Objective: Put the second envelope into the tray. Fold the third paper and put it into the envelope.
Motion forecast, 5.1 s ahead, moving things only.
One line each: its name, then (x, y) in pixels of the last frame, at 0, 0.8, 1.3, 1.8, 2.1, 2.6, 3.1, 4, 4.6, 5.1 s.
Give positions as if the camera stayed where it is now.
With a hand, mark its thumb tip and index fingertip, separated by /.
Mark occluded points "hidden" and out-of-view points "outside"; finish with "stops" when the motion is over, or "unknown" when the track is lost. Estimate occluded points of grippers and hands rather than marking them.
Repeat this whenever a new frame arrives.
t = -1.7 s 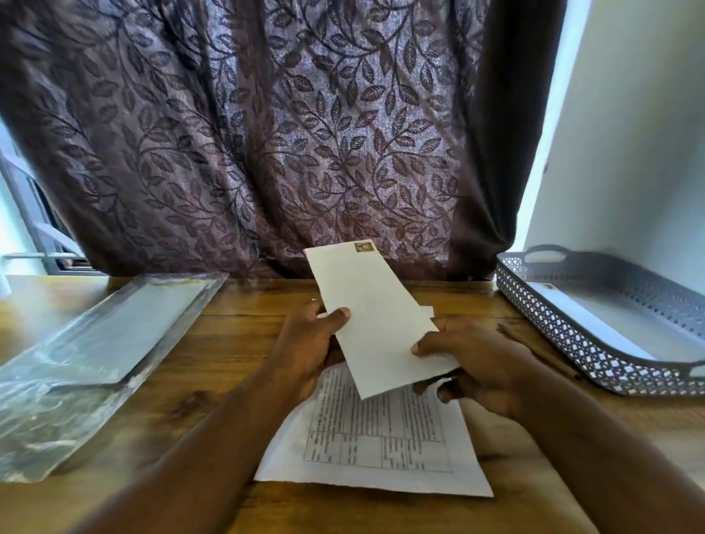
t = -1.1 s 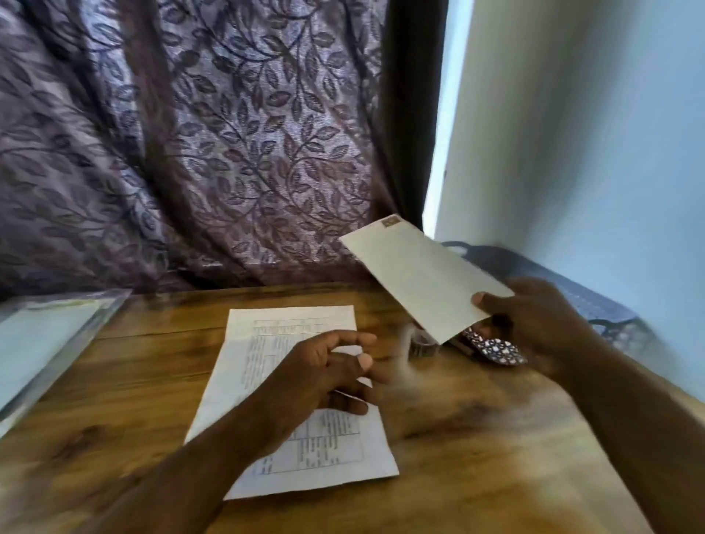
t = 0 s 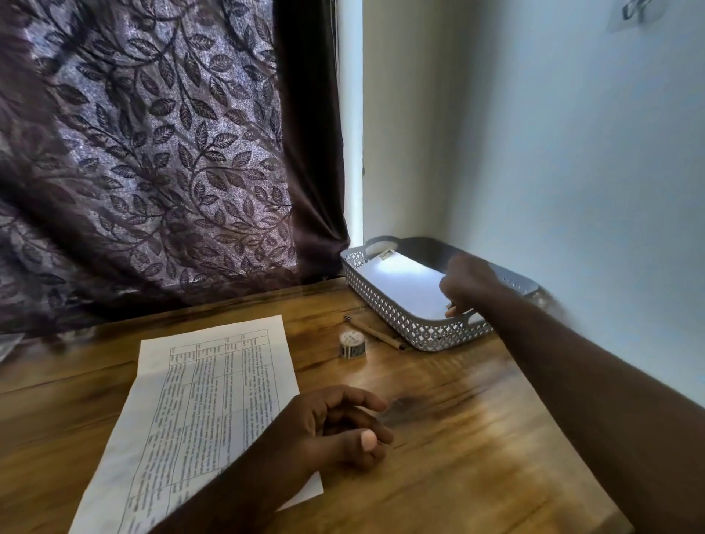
white envelope with a stamp: (412, 284) (397, 285) (407, 292) stops
printed sheet of paper: (201, 407) (201, 407) (201, 407) (185, 424) (194, 425) (202, 426) (209, 446) (210, 476) (164, 479) (134, 499)
left hand: (377, 438)/(381, 405) (371, 441)/(381, 415) (196, 355)/(213, 355) (134, 376)/(109, 354) (112, 374)/(105, 341) (119, 372)/(121, 353) (127, 370)/(133, 367) (168, 379)/(175, 378) (148, 377)/(153, 359) (171, 377)/(180, 375)
right hand: (453, 282)/(448, 288) (408, 281)/(418, 283) (253, 397)/(240, 366) (230, 400)/(228, 372) (269, 342)/(271, 322) (270, 328)/(260, 326) (263, 339)/(263, 334) (197, 371)/(201, 374) (240, 356)/(238, 361) (219, 369)/(220, 373)

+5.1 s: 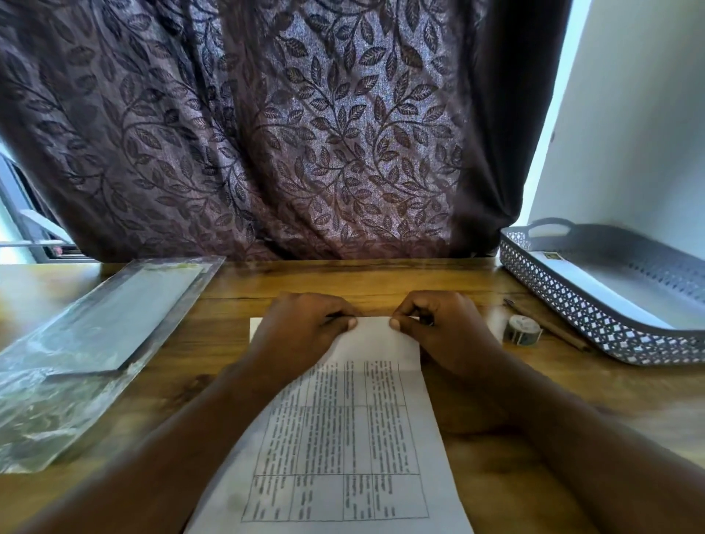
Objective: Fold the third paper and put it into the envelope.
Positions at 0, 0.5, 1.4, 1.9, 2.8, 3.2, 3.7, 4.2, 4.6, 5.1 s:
printed sheet of paper: (336, 413) (366, 382) (375, 360) (365, 351) (391, 375) (389, 385) (357, 372) (359, 368) (371, 349) (363, 327)
left hand: (352, 316)/(358, 317) (306, 298)/(310, 301) (323, 310)/(330, 297) (303, 298)/(315, 284) (343, 312)/(348, 319) (343, 316)/(350, 321) (328, 307)/(328, 315) (348, 307)/(351, 314) (297, 286)/(299, 299) (309, 301)/(319, 290)
right hand: (392, 320)/(393, 323) (424, 302)/(422, 304) (449, 278)/(443, 287) (434, 301)/(423, 288) (413, 300)/(406, 288) (394, 319)/(393, 322) (415, 308)/(424, 315) (409, 312)/(406, 313) (429, 300)/(428, 301) (429, 297)/(429, 285)

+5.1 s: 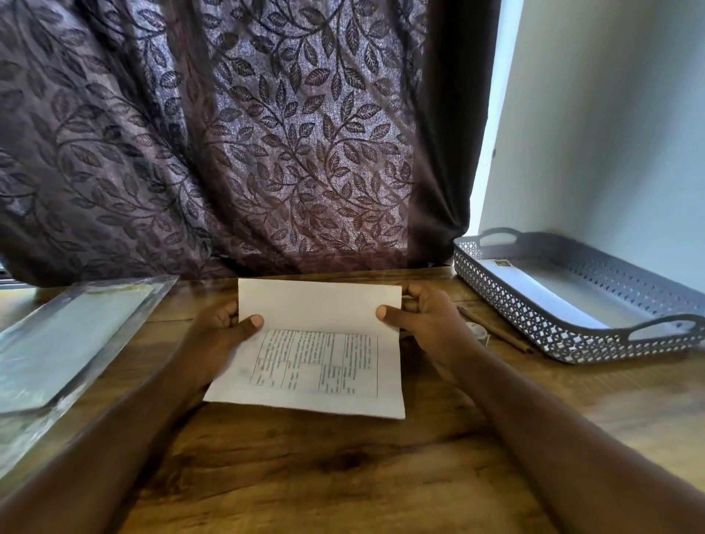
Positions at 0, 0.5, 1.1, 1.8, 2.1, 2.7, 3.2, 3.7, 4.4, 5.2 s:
printed sheet of paper: (315, 344) (317, 346) (339, 378) (318, 355) (298, 370) (317, 341) (317, 335) (309, 302) (348, 284) (338, 299)
left hand: (260, 320)/(270, 308) (230, 310)/(264, 323) (309, 337)/(312, 334) (274, 319)/(277, 323) (318, 330)/(324, 333) (245, 308)/(254, 315) (250, 301)/(261, 304) (246, 311)/(260, 299) (302, 316)/(308, 299) (292, 323)/(297, 308)
right hand: (379, 310)/(380, 298) (397, 309)/(377, 317) (330, 332)/(327, 327) (372, 313)/(376, 319) (336, 327)/(331, 321) (380, 307)/(379, 307) (384, 302)/(385, 306) (365, 334)/(364, 303) (359, 296)/(346, 291) (431, 268)/(405, 273)

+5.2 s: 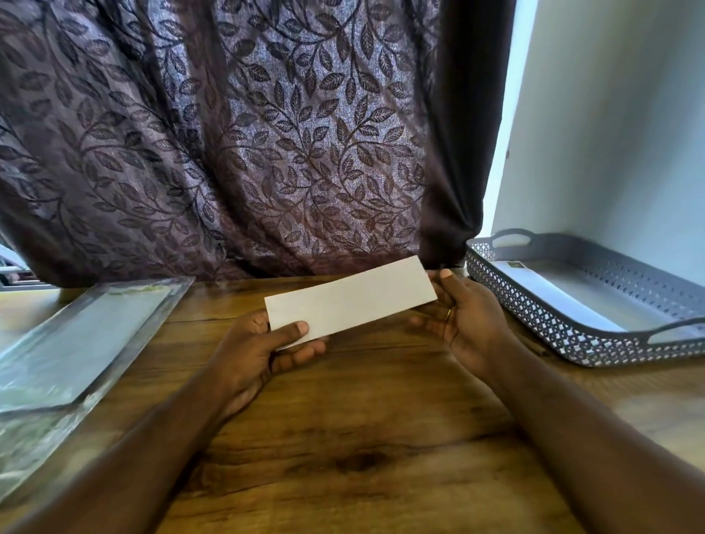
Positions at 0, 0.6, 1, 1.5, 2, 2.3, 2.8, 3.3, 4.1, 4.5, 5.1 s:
printed sheet of paper: (352, 301) (310, 284) (287, 298) (317, 305) (333, 314) (339, 339) (339, 346) (356, 337) (344, 341) (363, 334) (363, 334)
left hand: (308, 325)/(313, 310) (318, 307)/(326, 296) (311, 306)/(310, 293) (257, 290)/(265, 287) (272, 319)/(268, 291) (282, 329)/(283, 312) (290, 343)/(305, 324) (328, 363)/(342, 354) (290, 364)/(280, 364) (191, 408)/(194, 389) outside
right hand: (445, 270)/(419, 276) (363, 320)/(360, 311) (351, 334)/(343, 327) (376, 328)/(368, 320) (402, 302)/(390, 312) (393, 324)/(404, 310) (391, 338)/(399, 316) (340, 376)/(334, 344) (372, 348)/(367, 336) (266, 426)/(251, 405) outside

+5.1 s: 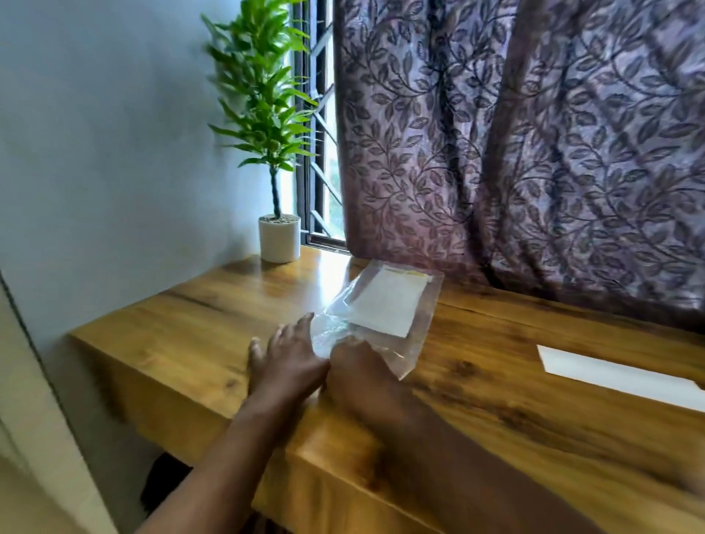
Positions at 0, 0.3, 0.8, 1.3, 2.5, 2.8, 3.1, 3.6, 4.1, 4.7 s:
white envelope with a yellow flap strip: (388, 301) (388, 301) (379, 300) (378, 290) (533, 416) (546, 390) (556, 388) (561, 392) (542, 389) (543, 394)
left hand: (338, 347)/(310, 309) (328, 358)/(316, 311) (333, 352)/(303, 299) (332, 349)/(300, 304) (554, 398)/(565, 374) (494, 339)/(491, 344) (598, 337)/(590, 355) (626, 338)/(621, 347) (610, 344)/(617, 350) (594, 342)/(596, 349)
right hand: (335, 369)/(335, 349) (352, 342)/(351, 313) (343, 333)/(340, 326) (408, 233)/(402, 226) (630, 359)/(622, 355) (658, 366)/(649, 367) (658, 359)/(648, 352) (652, 375)/(652, 338) (657, 369)/(689, 358) (668, 356)/(652, 379)

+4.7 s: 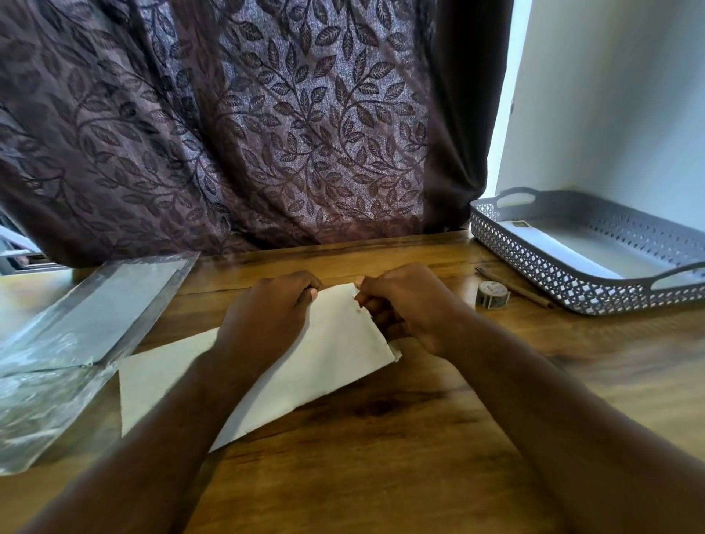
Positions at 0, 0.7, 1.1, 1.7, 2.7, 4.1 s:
printed sheet of paper: (367, 299) (367, 299) (367, 299) (367, 299) (366, 314) (394, 250)
white envelope with a yellow flap strip: (270, 367) (270, 331) (278, 313) (262, 301) (249, 296) (246, 297)
left hand: (309, 287)/(317, 292) (342, 287)/(335, 267) (360, 360)/(350, 248) (306, 325)/(299, 233) (310, 328)/(278, 231) (313, 319)/(270, 226)
right hand: (359, 280)/(356, 306) (356, 280)/(335, 295) (367, 261)/(340, 277) (399, 263)/(394, 273) (379, 328)/(406, 299) (455, 207)/(442, 226)

